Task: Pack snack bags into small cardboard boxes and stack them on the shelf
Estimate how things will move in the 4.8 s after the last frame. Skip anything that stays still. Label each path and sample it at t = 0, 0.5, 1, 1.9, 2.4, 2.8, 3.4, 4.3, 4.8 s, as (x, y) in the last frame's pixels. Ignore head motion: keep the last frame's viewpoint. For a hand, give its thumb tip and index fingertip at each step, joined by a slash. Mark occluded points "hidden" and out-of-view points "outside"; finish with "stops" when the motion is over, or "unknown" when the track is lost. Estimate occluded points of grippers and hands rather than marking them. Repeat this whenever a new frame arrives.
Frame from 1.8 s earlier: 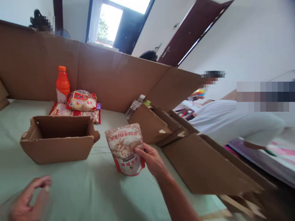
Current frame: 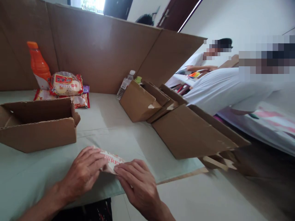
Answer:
small cardboard box: (38, 125) (38, 125) (38, 125) (38, 125) (41, 128) (40, 128) (47, 134) outside outside
beige Squirrels snack pouch: (110, 163) (109, 166) (74, 89) (32, 130) (32, 130) (32, 130) hidden hidden hidden
left hand: (98, 167)/(111, 164) (92, 163)/(101, 161) (2, 144)/(7, 133) (6, 148)/outside (13, 145)/outside (13, 139)/outside (23, 150)/(28, 133) outside (14, 123)/outside
right hand: (121, 172)/(113, 173) (112, 169)/(108, 164) (78, 107)/(79, 110) (73, 116)/(74, 112) (67, 137)/(59, 122) (59, 116)/(57, 101) (67, 126)/(62, 124) (43, 141)/(39, 143) (38, 139)/(32, 139)

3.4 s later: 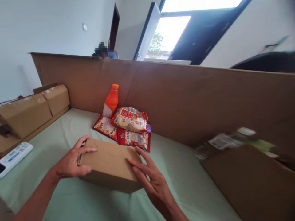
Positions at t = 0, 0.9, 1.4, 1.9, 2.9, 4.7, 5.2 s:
small cardboard box: (112, 165) (70, 110) (68, 106) stops
taped cardboard box: (249, 183) (249, 183) (249, 183) (266, 179) (143, 214) (127, 191) (135, 193)
clear and red rice cracker bag: (130, 119) (130, 119) (130, 119) (130, 119) (130, 119) outside (126, 186)
left hand: (88, 170)/(95, 153) (66, 112)/(62, 106) (82, 133)/(74, 123) unknown
right hand: (135, 168)/(127, 160) (94, 160)/(90, 159) (92, 156)/(88, 154) (274, 166)/(293, 152) outside outside/(285, 197) (158, 200)/(155, 192)

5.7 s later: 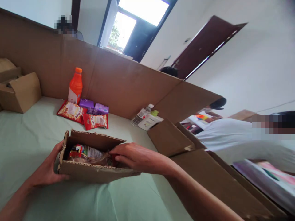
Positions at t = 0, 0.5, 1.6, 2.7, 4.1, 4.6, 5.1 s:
taped cardboard box: (94, 160) (97, 156) (101, 157) (53, 151) (3, 112) stops
small cardboard box with barcode: (173, 139) (173, 139) (173, 139) (173, 139) (173, 139) (173, 135) (148, 141)
clear and red rice cracker bag: (90, 155) (102, 150) (102, 150) hidden hidden hidden hidden
left hand: (69, 176)/(66, 140) (67, 169)/(65, 146) (72, 160)/(83, 153) (42, 170)/(44, 153) unknown
right hand: (114, 153)/(110, 158) (139, 177)/(133, 158) (120, 161)/(113, 155) (79, 146)/(73, 133) (56, 154)/(54, 149) (167, 130)/(167, 126) (159, 140)/(158, 139)

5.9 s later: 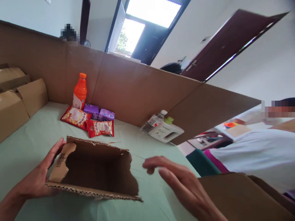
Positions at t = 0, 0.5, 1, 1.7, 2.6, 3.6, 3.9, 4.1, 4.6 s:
small cardboard box with barcode: (94, 171) (96, 170) (89, 174) (87, 167) (94, 170) (36, 125) (45, 108) (45, 107) (50, 102)
red snack bag: (100, 128) (102, 129) (137, 155) (81, 165) hidden hidden hidden hidden hidden
left hand: (65, 185)/(61, 141) (66, 190)/(62, 145) (68, 185)/(63, 143) (70, 187)/(64, 145) (67, 166)/(67, 147) (35, 133)/(27, 125) (47, 113)/(39, 106) (47, 112)/(38, 105) (50, 106)/(39, 96)
right hand: (154, 167)/(142, 166) (103, 127)/(101, 126) (135, 159)/(138, 161) (91, 174)/(88, 173) (120, 168)/(127, 146) (73, 160)/(69, 155) (76, 161)/(71, 156) stops

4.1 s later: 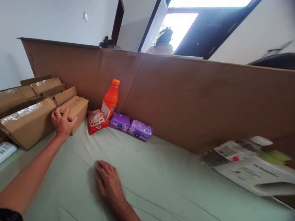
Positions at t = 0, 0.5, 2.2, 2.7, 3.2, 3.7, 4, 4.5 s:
small cardboard box with barcode: (75, 112) (79, 107) (74, 107) stops
cardboard box with torn flap: hidden hidden hidden (119, 218) (120, 198) (122, 200) (126, 209) (124, 205)
red and yellow snack bag: (97, 121) (97, 121) (97, 121) (97, 121) (141, 150) (260, 148) (121, 198) (116, 207)
left hand: (75, 117)/(69, 109) (78, 111)/(71, 100) outside outside/(83, 166) (84, 208)/(87, 153) (83, 209)/(87, 153) (81, 218)/(88, 154) (82, 213)/(85, 157)

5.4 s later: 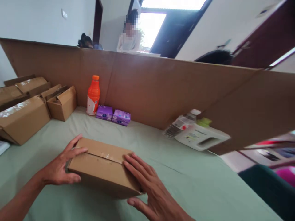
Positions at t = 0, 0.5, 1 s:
cardboard box with torn flap: (105, 167) (55, 145) (40, 126)
left hand: (81, 175)/(88, 151) (45, 156)/(42, 144) (38, 136)/(30, 129)
right hand: (129, 196)/(124, 162) (81, 139)/(72, 130) (62, 127)/(60, 117)

